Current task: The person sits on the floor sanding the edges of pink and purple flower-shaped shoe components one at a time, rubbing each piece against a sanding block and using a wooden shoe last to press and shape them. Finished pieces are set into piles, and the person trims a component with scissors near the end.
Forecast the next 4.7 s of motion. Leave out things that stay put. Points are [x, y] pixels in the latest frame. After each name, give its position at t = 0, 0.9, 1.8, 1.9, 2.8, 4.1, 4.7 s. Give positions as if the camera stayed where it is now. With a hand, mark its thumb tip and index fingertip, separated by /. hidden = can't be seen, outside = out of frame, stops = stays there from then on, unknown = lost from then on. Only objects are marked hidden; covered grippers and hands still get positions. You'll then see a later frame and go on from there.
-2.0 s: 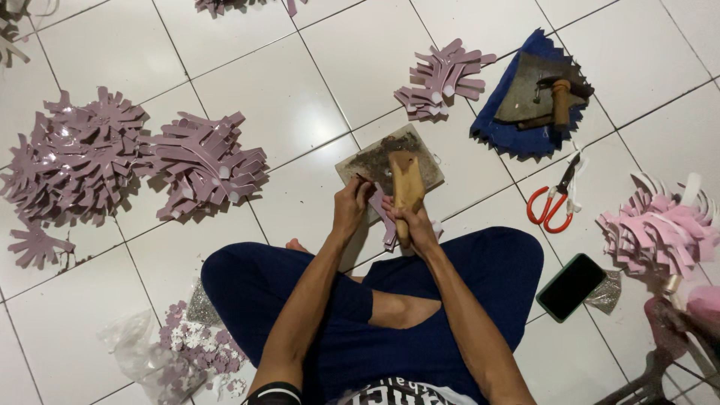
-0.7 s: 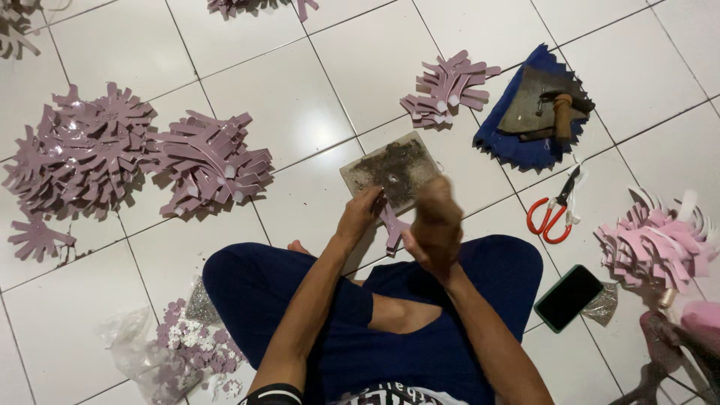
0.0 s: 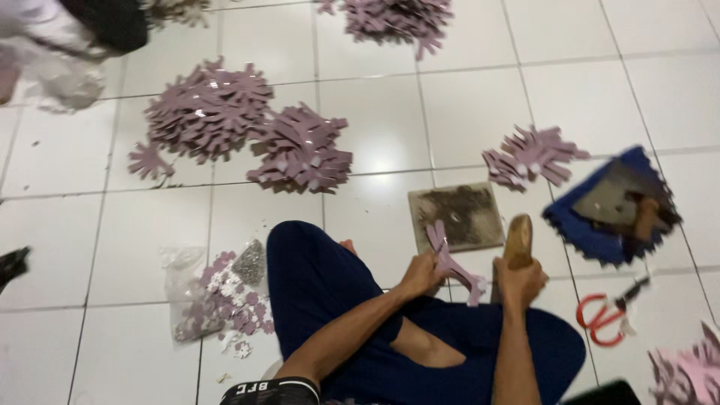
wooden shoe last: [519, 244] [524, 244] [548, 249] [551, 247] [542, 265] stops
mauve branched sandal strap: [451, 264] [302, 146] hidden hidden hidden hidden hidden
mauve branched sandal strap: hidden hidden [531, 155] [534, 154] [504, 195] [439, 262] [438, 264]
left hand: [450, 268]/[440, 246] [292, 123]/[285, 117] [518, 170]/[511, 164] [529, 164]/[524, 154] [494, 221]/[482, 214] [419, 220]/[414, 220] [419, 221]/[419, 224]
right hand: [496, 259]/[529, 260] [497, 258]/[508, 247] [528, 246]/[533, 239] [527, 242]/[533, 236] [503, 230]/[512, 221] [434, 250]/[440, 234] [432, 253]/[435, 241]

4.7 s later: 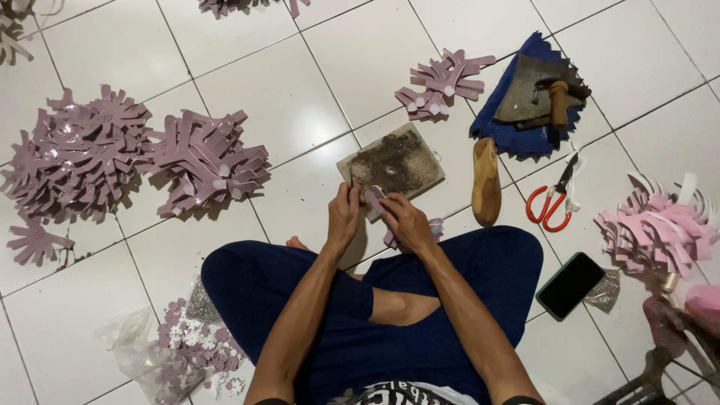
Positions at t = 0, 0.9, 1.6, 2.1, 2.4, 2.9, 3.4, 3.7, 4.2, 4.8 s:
wooden shoe last: [486, 182] [486, 182] [486, 182] [486, 182] [486, 182] [486, 182] [471, 165] [451, 198] [415, 173] [400, 185]
thin metal punch tool: [351, 182] [278, 165] [351, 179] [358, 182] [356, 183] [360, 184] [366, 185] [372, 187] [361, 173] [358, 175]
left hand: [358, 188]/[360, 190] [291, 170]/[288, 181] [357, 189]/[359, 186] [363, 190]/[366, 186] [363, 188]/[365, 187] [367, 190]/[368, 187] [372, 194]/[368, 191] [374, 200]/[371, 194] [363, 181]/[363, 177] [362, 181]/[364, 179]
right hand: [383, 213]/[382, 200] [385, 214]/[387, 194] [387, 207]/[390, 187] [384, 211]/[388, 191] [384, 211]/[388, 191] [398, 204]/[399, 193] [449, 185]/[472, 180] [411, 226]/[434, 196] [400, 202]/[406, 196] [393, 213]/[391, 204]

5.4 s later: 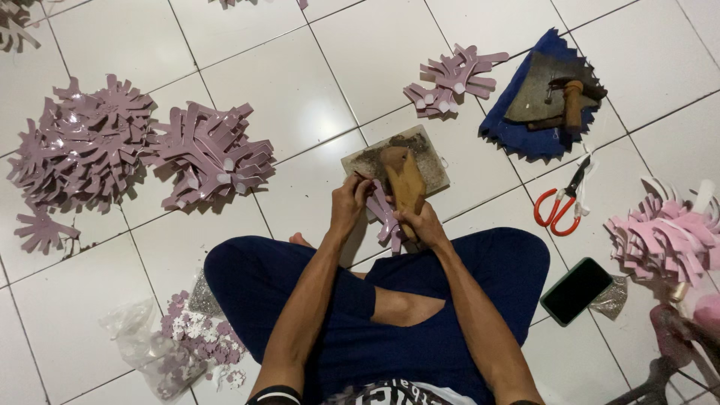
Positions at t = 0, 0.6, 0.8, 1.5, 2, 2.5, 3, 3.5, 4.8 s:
wooden shoe last: [406, 185] [406, 185] [406, 179] [460, 169] [466, 176] [469, 175] [467, 179] [511, 183] [514, 193]
thin metal punch tool: [360, 175] [364, 177] [372, 181] [340, 175] [320, 161] [298, 147] [274, 131] hidden hidden
mauve branched sandal strap: [389, 218] [389, 218] [389, 219] [396, 220] [372, 203] [207, 153] hidden hidden hidden
left hand: [365, 181]/[369, 178] [370, 182]/[371, 180] [374, 186]/[374, 181] [351, 187]/[352, 190] [375, 208]/[360, 213] [210, 150]/[187, 141] [282, 153]/[265, 144] [425, 124]/[416, 116] [429, 194]/[414, 193]
right hand: [397, 213]/[391, 199] [398, 213]/[391, 200] [397, 209]/[406, 194] [441, 194]/[475, 181] [439, 197]/[462, 182] [437, 198]/[450, 188] [454, 178]/[489, 159] [495, 187]/[533, 173] [417, 181]/[418, 167]

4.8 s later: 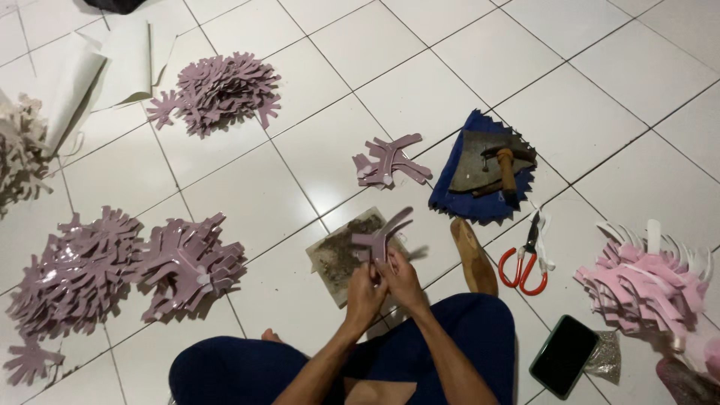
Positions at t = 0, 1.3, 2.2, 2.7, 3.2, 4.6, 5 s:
wooden shoe last: [475, 260] [475, 260] [475, 260] [475, 260] [472, 249] [377, 275] [379, 276]
thin metal punch tool: hidden hidden [322, 270] [329, 269] [331, 270] [335, 263] [336, 263]
mauve branched sandal strap: [380, 237] [365, 300] [362, 304] [364, 303] [371, 301] [359, 293] [360, 291]
left hand: [389, 271]/[375, 272] [342, 274]/[337, 270] [326, 280]/[329, 274] [334, 275]/[337, 272] [336, 275]/[339, 273] [337, 269]/[340, 264] [340, 269]/[343, 266]
right hand: [379, 259]/[380, 246] [352, 292]/[350, 272] [357, 293]/[349, 280] [359, 292]/[355, 286] [452, 267]/[489, 246] [368, 285]/[358, 273] [369, 286]/[359, 276]

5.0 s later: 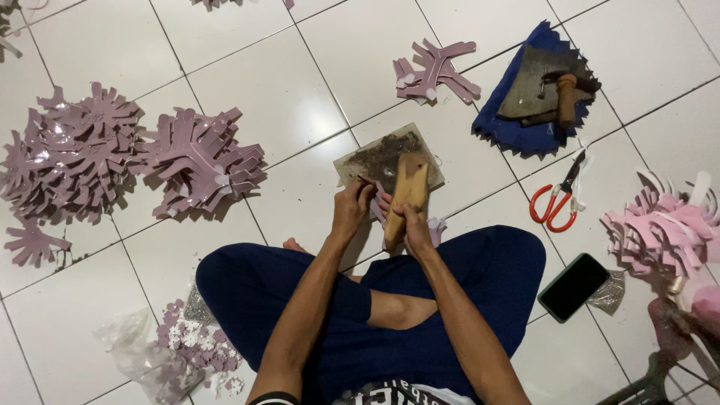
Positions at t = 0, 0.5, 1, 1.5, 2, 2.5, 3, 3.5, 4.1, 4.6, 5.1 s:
wooden shoe last: [407, 198] [420, 200] [391, 199] [467, 171] [471, 171] [475, 171] [495, 172] [494, 166] [499, 182] stops
thin metal punch tool: [364, 180] [369, 180] hidden hidden hidden [173, 110] [390, 100] hidden hidden [341, 171] [348, 178]
mauve branched sandal strap: [386, 211] [388, 219] [390, 235] [401, 217] [269, 157] [210, 162] [193, 156] stops
mauve branched sandal strap: [434, 71] [434, 71] [434, 71] [434, 71] [434, 71] [434, 71] [434, 71] [439, 64] [390, 190] [389, 213] [389, 212]
left hand: [369, 186]/[371, 184] [373, 189]/[374, 185] [381, 198]/[380, 188] [396, 225]/[381, 221] [260, 170]/[242, 176] [171, 126]/[166, 123] [393, 111]/[383, 106] [432, 76]/[422, 69] [396, 227]/[384, 221] [338, 183]/[346, 186] [352, 188]/[352, 182]
right hand: [397, 207]/[384, 196] [409, 204]/[400, 199] [390, 228]/[403, 190] [451, 189]/[480, 171] [454, 182]/[487, 169] [460, 185]/[495, 166] [475, 186]/[515, 172] [465, 170]/[504, 155] [398, 204]/[398, 186] [401, 222]/[400, 211] [384, 211]/[383, 190]

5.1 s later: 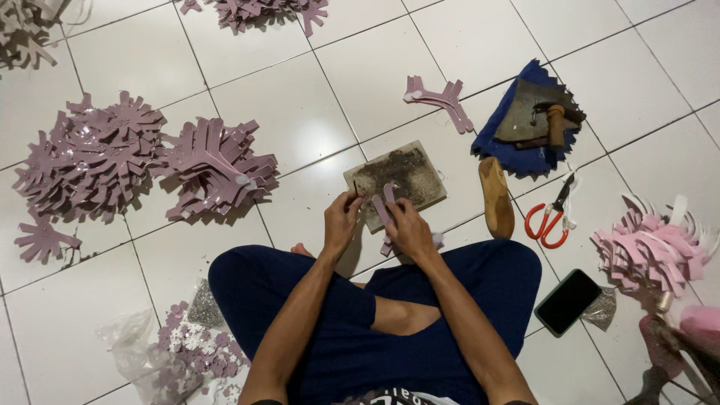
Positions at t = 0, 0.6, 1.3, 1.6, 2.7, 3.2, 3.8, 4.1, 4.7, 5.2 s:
wooden shoe last: [496, 199] [496, 199] [489, 184] [461, 194] [409, 197] [412, 197] [414, 196] [448, 187] [473, 183] [470, 186]
thin metal punch tool: [356, 189] [360, 191] [361, 191] [361, 192] [339, 182] [373, 189] [378, 190] [383, 195] [358, 196] [359, 202]
mauve branched sandal strap: [393, 224] [391, 230] [404, 230] [402, 230] [391, 231] [392, 231] [393, 229] [399, 233] [406, 229] [386, 207]
left hand: [359, 199]/[359, 194] [367, 196]/[368, 195] [366, 198]/[368, 197] [366, 198]/[368, 197] [347, 186]/[351, 185] [378, 194]/[381, 192] [383, 197]/[384, 194] [387, 203]/[385, 198] [367, 205]/[361, 214] [381, 219]/[361, 221]
right hand: [388, 223]/[388, 203] [395, 227]/[395, 211] [470, 204]/[499, 196] [448, 217]/[476, 195] [403, 213]/[395, 204] [403, 216]/[395, 208] [402, 215]/[393, 211] [419, 224]/[436, 206] [454, 204]/[487, 192] [458, 201]/[486, 192]

